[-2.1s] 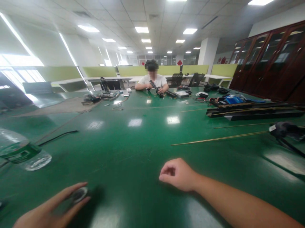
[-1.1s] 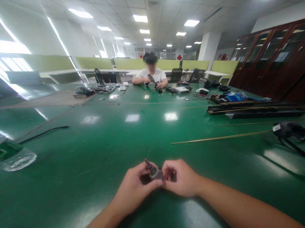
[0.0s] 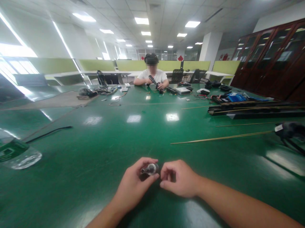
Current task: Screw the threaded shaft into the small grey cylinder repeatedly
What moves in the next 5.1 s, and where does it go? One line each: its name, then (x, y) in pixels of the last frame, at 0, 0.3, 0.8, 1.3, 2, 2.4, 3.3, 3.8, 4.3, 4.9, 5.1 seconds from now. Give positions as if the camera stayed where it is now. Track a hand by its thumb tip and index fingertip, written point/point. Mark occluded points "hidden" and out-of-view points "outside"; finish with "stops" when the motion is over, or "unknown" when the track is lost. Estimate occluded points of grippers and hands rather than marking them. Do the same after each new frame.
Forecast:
small grey cylinder with threaded shaft: (151, 169) (152, 168) (156, 169) (158, 171) (159, 172) (159, 172) (159, 172) (159, 172) (158, 171) (155, 169) (155, 168)
left hand: (157, 174)/(157, 164) (153, 173)/(154, 163) (154, 174)/(157, 159) (157, 176)/(157, 170) (158, 177)/(159, 170) (158, 178)/(158, 170) (157, 177)/(158, 169) (156, 177)/(157, 169) (156, 176)/(156, 169) (153, 174)/(153, 166) (152, 174)/(152, 165)
right hand: (162, 186)/(163, 183) (162, 182)/(160, 173) (163, 179)/(160, 170) (164, 179)/(160, 169) (164, 179)/(160, 174) (165, 178)/(161, 174) (165, 177)/(162, 174) (163, 177)/(163, 173) (163, 177)/(163, 172) (163, 173)/(164, 170) (163, 172)/(164, 169)

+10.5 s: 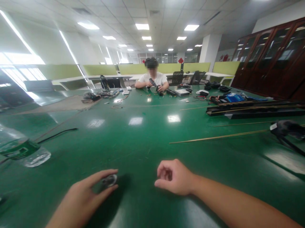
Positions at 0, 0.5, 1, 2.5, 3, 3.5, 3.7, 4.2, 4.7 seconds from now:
small grey cylinder with threaded shaft: (109, 181) (153, 167) (153, 169) (156, 171) (156, 172) (156, 173) (156, 173) (155, 173) (154, 172)
left hand: (117, 185)/(115, 174) (159, 176)/(157, 166) (159, 179)/(159, 169) (154, 176)/(155, 169) (153, 175)/(154, 171) (154, 176)/(154, 172) (153, 176)/(154, 173) (153, 175)/(153, 171) (151, 174)/(151, 170)
right hand: (155, 186)/(159, 180) (161, 181)/(162, 174) (161, 183)/(162, 178) (162, 177)/(158, 169) (161, 177)/(158, 173) stops

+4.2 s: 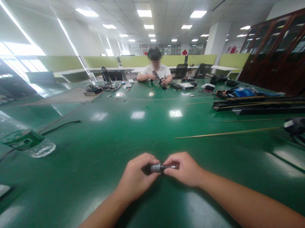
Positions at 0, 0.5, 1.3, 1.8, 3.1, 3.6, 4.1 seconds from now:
small grey cylinder with threaded shaft: (161, 168) (159, 167) (157, 163) (156, 162) hidden hidden hidden
left hand: (159, 170)/(159, 166) (156, 169)/(157, 165) (154, 166)/(155, 161) (153, 165)/(154, 160) unknown
right hand: (165, 171)/(163, 170) (166, 171)/(164, 168) (166, 167)/(166, 165) (167, 166)/(166, 164) (164, 167)/(165, 164) (164, 168)/(164, 165) (164, 169)/(164, 167)

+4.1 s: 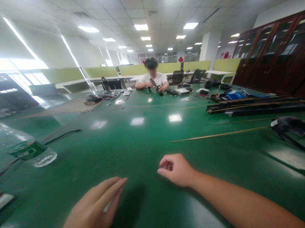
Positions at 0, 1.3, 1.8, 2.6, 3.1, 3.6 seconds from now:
right hand: (159, 172)/(160, 170) (155, 182)/(159, 179) (155, 182)/(159, 179) (164, 174)/(166, 167) (162, 177)/(166, 170) (162, 177)/(166, 169)

